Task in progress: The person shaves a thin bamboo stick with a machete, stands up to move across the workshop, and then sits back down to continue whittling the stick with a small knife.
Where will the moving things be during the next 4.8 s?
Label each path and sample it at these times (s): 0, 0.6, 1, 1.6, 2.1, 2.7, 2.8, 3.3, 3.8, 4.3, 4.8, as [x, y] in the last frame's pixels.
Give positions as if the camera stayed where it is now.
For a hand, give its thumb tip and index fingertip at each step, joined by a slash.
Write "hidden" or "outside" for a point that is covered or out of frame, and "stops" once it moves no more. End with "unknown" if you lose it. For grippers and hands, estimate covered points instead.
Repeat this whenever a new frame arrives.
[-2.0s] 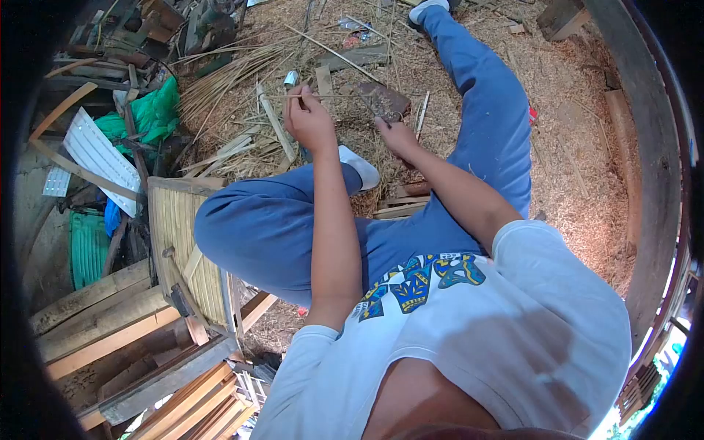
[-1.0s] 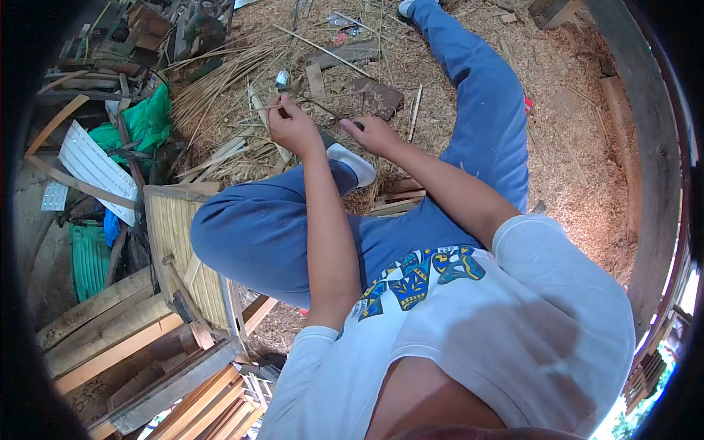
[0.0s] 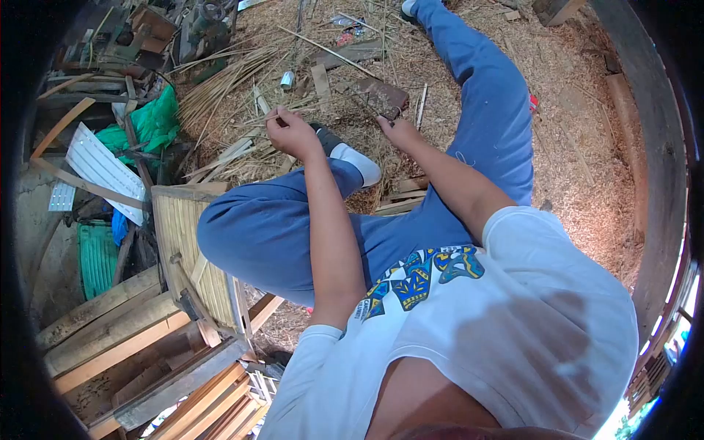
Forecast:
thin bamboo stick: [304, 107] [307, 105] [317, 98] [312, 98] [311, 104] [311, 105] [309, 104] [318, 97] [308, 103] [311, 101] [317, 100]
machete with black handle: [371, 111] [361, 115] [354, 106] [374, 110] [383, 110] [374, 112] [386, 110] [382, 110] [336, 107] [355, 101] [380, 102]
left hand: [278, 107]/[281, 108] [285, 103]/[286, 105] [292, 92]/[294, 93] [294, 93]/[297, 94] [283, 102]/[285, 101] [287, 99]/[289, 100] [286, 100]/[290, 100] [299, 96]/[300, 96] [290, 100]/[294, 99] [293, 96]/[298, 96] [300, 94]/[303, 94]
right hand: [378, 118]/[391, 131] [372, 122]/[384, 131] [361, 117]/[371, 126] [376, 118]/[389, 130] [387, 118]/[401, 135] [380, 122]/[390, 135] [390, 120]/[401, 136] [387, 120]/[400, 140] [350, 120]/[369, 128] [368, 115]/[385, 127] [391, 113]/[402, 130]

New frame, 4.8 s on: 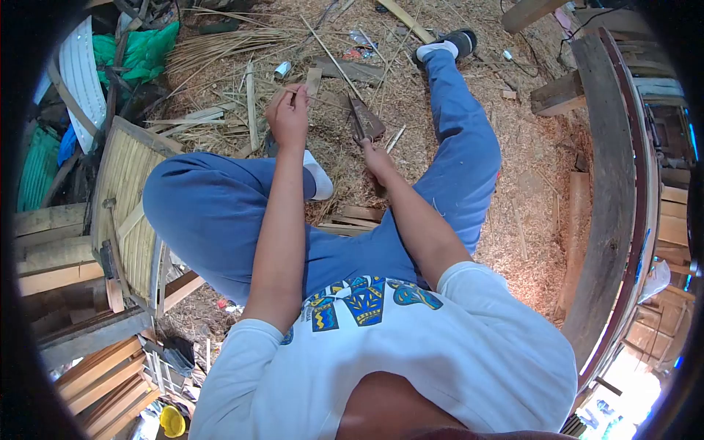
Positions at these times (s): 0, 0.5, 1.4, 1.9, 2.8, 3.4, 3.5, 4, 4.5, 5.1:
machete with black handle: [359, 125] [350, 126] [357, 127] [360, 128] [345, 119] [348, 124] [334, 111] [354, 128] [359, 131] [360, 133]
right hand: [365, 140]/[368, 159] [358, 141]/[365, 156] [360, 139]/[365, 154] [364, 142]/[371, 156] [348, 133]/[352, 144] [353, 135]/[357, 159] [344, 130]/[349, 148] [356, 139]/[357, 156] [362, 143]/[368, 162] [362, 145]/[368, 159]

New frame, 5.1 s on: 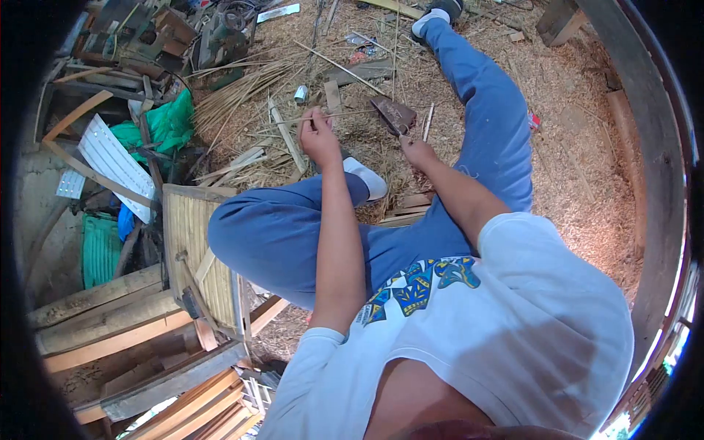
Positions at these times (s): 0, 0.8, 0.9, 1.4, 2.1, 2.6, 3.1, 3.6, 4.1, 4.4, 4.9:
thin bamboo stick: [330, 115] [336, 111] [334, 114] [333, 114] [330, 119] [329, 118] [326, 123] [325, 123] [302, 109] [287, 96] [317, 80]
machete with black handle: [392, 125] [370, 119] [356, 121] [376, 125] [369, 128] [389, 126] [392, 127] [381, 128] [397, 91] [432, 49] [472, 17]
left hand: [314, 111]/[319, 109] [324, 106]/[328, 104] [321, 106]/[326, 105] [313, 110]/[316, 106] [307, 116]/[312, 114] [309, 113]/[311, 111] [308, 118]/[310, 116] [307, 116]/[310, 115] [275, 108]/[281, 102] [225, 117]/[232, 107] [219, 120]/[227, 108]
right hand: [397, 136]/[409, 147] [377, 131]/[389, 145] [366, 132]/[378, 143] [383, 134]/[393, 145] [378, 139]/[389, 149] [396, 135]/[408, 145] [400, 135]/[412, 148] [387, 139]/[402, 150] [391, 100]/[389, 117] [414, 64]/[405, 70] [442, 45]/[431, 44]

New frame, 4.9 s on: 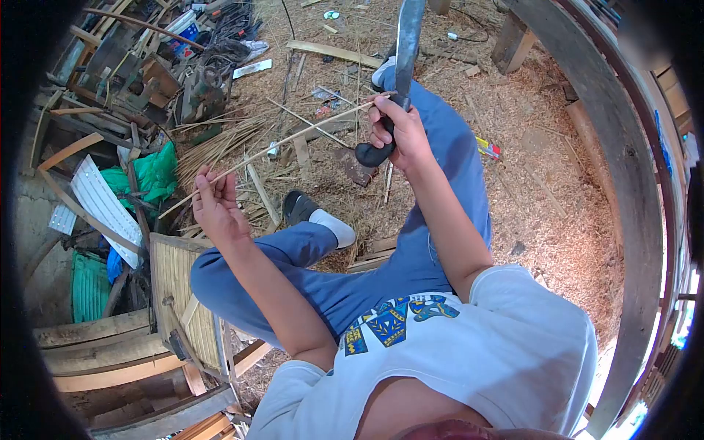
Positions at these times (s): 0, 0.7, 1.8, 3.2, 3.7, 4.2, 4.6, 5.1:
thin bamboo stick: [275, 144] [290, 148] [346, 131] [326, 115] [335, 123] [331, 136] [338, 36] [358, 26]
machete with black handle: [405, 68] [431, 59] outside [306, 157] [313, 142] [351, 3] outside outside
left hand: [197, 179]/[204, 168] [195, 184]/[173, 221] [305, 234]/[318, 243] [316, 185]/[327, 192] [319, 199]/[329, 210] [299, 214]/[313, 228] [304, 79]/[309, 94] [324, 72]/[326, 83]
right hand: [380, 100]/[371, 100] [388, 94]/[384, 98] [527, 29]/[504, 89] [349, 168]/[380, 155] [356, 161]/[387, 152] [373, 46]/[379, 80] outside/[385, 6] outside/[377, 5]

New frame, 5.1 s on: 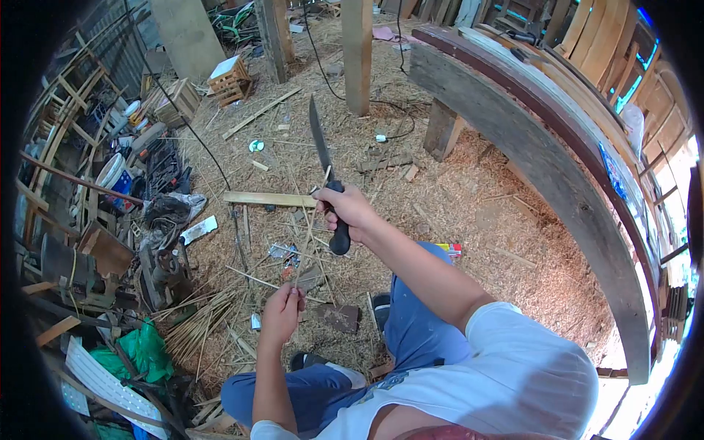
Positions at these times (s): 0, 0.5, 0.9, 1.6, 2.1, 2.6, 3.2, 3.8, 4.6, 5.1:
thin bamboo stick: [309, 231] [284, 240] [275, 239] [253, 263] outside outside [134, 20] [123, 68] [150, 84] [151, 87]
machete with black handle: [326, 163] [295, 177] [286, 182] [299, 233] [431, 94] [331, 4] outside [176, 66] [168, 95] [168, 95]
left hand: [294, 289]/[300, 298] [282, 279]/[288, 275] [267, 279]/[273, 278] [229, 259]/[232, 259] [144, 5]/[153, 11] outside [138, 17]/[137, 19] [130, 68]/[131, 68] [142, 87]/[144, 87] [142, 89]/[144, 90]
right hand: [317, 193]/[321, 201] [283, 212]/[295, 221] [280, 213]/[291, 224] [290, 247]/[297, 252] [429, 56]/[480, 85] outside outside [179, 58]/[181, 57] [168, 87]/[168, 87] [165, 93]/[163, 95]

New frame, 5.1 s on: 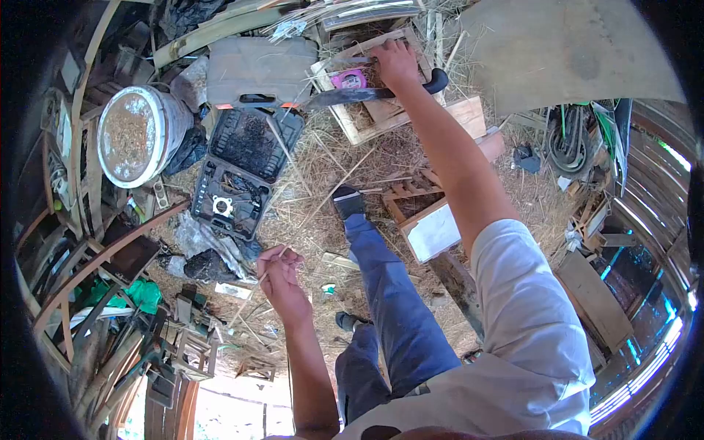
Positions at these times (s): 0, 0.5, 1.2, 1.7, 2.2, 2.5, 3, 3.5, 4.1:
thin bamboo stick: [313, 213] [303, 287] [341, 422] outside outside outside outside [236, 439] [201, 431]
machete with black handle: [372, 95] [373, 93] [360, 345] [324, 424] [277, 429] [255, 425] [237, 434] [210, 421] [193, 412]
small knife: [357, 60] [390, 85] [360, 357] [321, 428] [275, 430] [249, 426] [234, 434] [208, 421] [191, 415]
left hand: [274, 258]/[280, 248] [281, 315]/[284, 307] [340, 422]/[341, 419] outside outside outside outside outside [203, 433]/[200, 430]
right hand: [383, 62]/[375, 52] [414, 101]/[411, 83] [377, 360]/[372, 352] [328, 433]/[319, 427] [279, 434]/[273, 429] [252, 430]/[244, 423] [238, 438]/[233, 432] [210, 425]/[203, 419] [193, 419]/[191, 413]

